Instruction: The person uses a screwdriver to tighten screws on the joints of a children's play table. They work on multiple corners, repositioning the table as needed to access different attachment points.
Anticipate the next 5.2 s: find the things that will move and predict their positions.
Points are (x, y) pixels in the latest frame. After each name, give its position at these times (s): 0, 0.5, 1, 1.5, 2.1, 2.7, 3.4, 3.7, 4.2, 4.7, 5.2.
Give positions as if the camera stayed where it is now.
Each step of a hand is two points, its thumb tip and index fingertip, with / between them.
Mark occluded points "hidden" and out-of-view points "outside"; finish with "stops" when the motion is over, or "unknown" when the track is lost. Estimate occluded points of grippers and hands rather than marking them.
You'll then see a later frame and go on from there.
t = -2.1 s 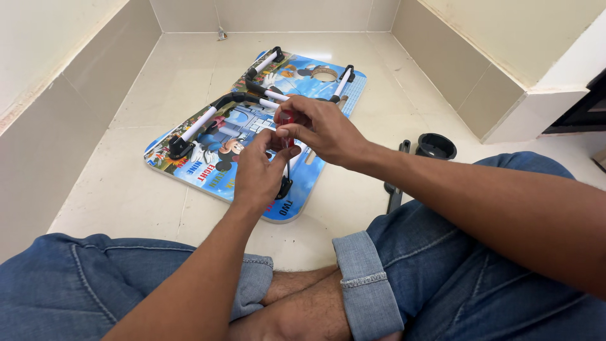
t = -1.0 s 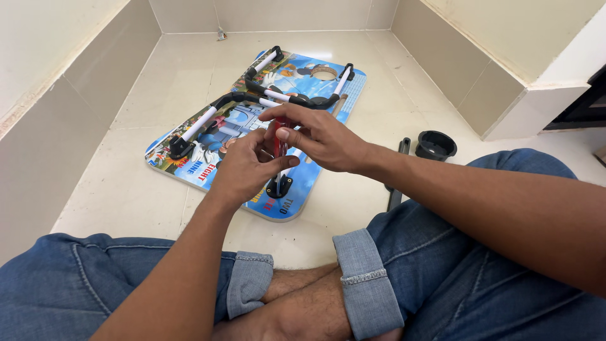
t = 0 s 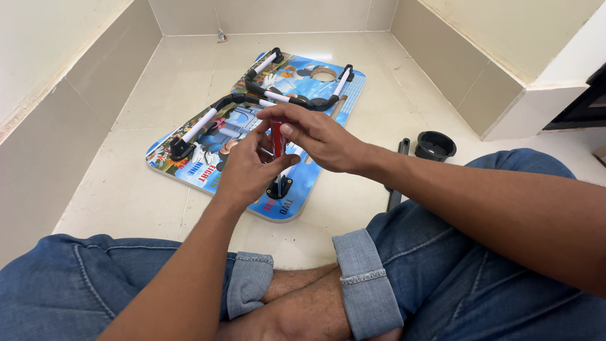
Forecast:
blue cartoon folding table: (258, 117) (258, 117) (258, 117) (258, 117) (258, 117) (261, 116) (251, 118) (244, 118) (246, 121) stops
red-handled screwdriver: (278, 154) (271, 157) (276, 155) (281, 158) (318, 139) (326, 183) (336, 164) (321, 141) (308, 131) (301, 137) (300, 140)
left hand: (299, 160)/(272, 124) (300, 158)/(283, 138) (301, 159)/(277, 152) (280, 193)/(273, 162) (260, 175)/(251, 155) (187, 157)/(168, 136) (151, 140)/(159, 160) (175, 150)/(163, 154) (185, 161)/(174, 157) (189, 163)/(177, 164) (255, 150)/(252, 135)
right hand: (281, 129)/(261, 115) (275, 136)/(254, 121) (274, 133)/(272, 120) (276, 129)/(278, 114) (320, 94)/(321, 98) (322, 143)/(317, 153) (331, 124)/(323, 136) (316, 100)/(311, 111) (302, 88)/(300, 95) (295, 103)/(295, 107) (296, 106)/(288, 113)

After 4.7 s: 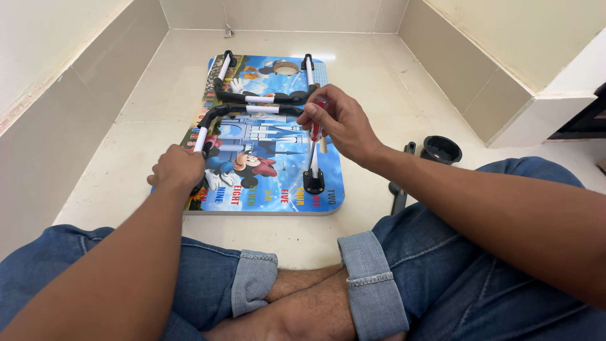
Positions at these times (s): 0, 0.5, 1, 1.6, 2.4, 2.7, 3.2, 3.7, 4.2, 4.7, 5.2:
red-handled screwdriver: (314, 137) (313, 140) (312, 143) (310, 144) (312, 144) (313, 144) (304, 145) (300, 145) (298, 140) (303, 148) (304, 150)
left hand: (199, 157)/(187, 158) (265, 147)/(263, 132) (306, 188)/(308, 162) (301, 177)/(308, 151) (303, 168)/(315, 162) (306, 164)/(315, 162) (298, 170)/(308, 162) (313, 150)/(297, 139) (304, 144)/(299, 137) (310, 160)/(300, 147) (314, 165)/(300, 147)
right hand: (310, 103)/(310, 107) (312, 106)/(303, 113) (307, 112)/(303, 118) (307, 114)/(304, 122) (311, 102)/(306, 125) (318, 102)/(309, 130) (307, 110)/(285, 118) (296, 127)/(291, 114) (294, 123)/(294, 108) (303, 125)/(288, 111) (300, 132)/(287, 124)

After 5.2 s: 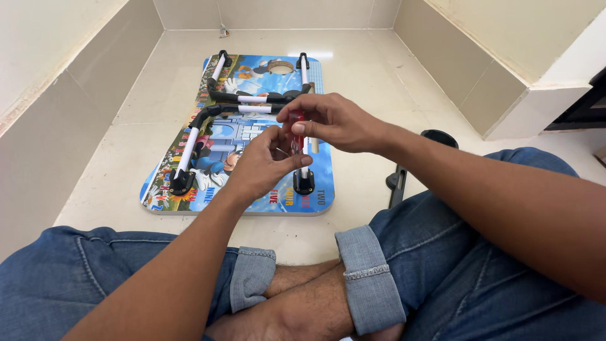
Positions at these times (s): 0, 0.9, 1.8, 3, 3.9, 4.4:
blue cartoon folding table: (253, 121) (253, 121) (253, 121) (226, 126) (219, 124) (262, 129)
red-handled screwdriver: (298, 146) (293, 148) (298, 149) (352, 138) (349, 139) (354, 146)
left hand: (309, 160)/(294, 143) (302, 157)/(300, 148) (304, 169)/(294, 155) (274, 168)/(262, 158) (272, 161)/(253, 153) (274, 161)/(267, 163)
right hand: (293, 128)/(280, 120) (296, 124)/(280, 116) (297, 116)/(300, 109) (332, 89)/(328, 98) (328, 93)/(323, 101) (327, 122)/(329, 124)

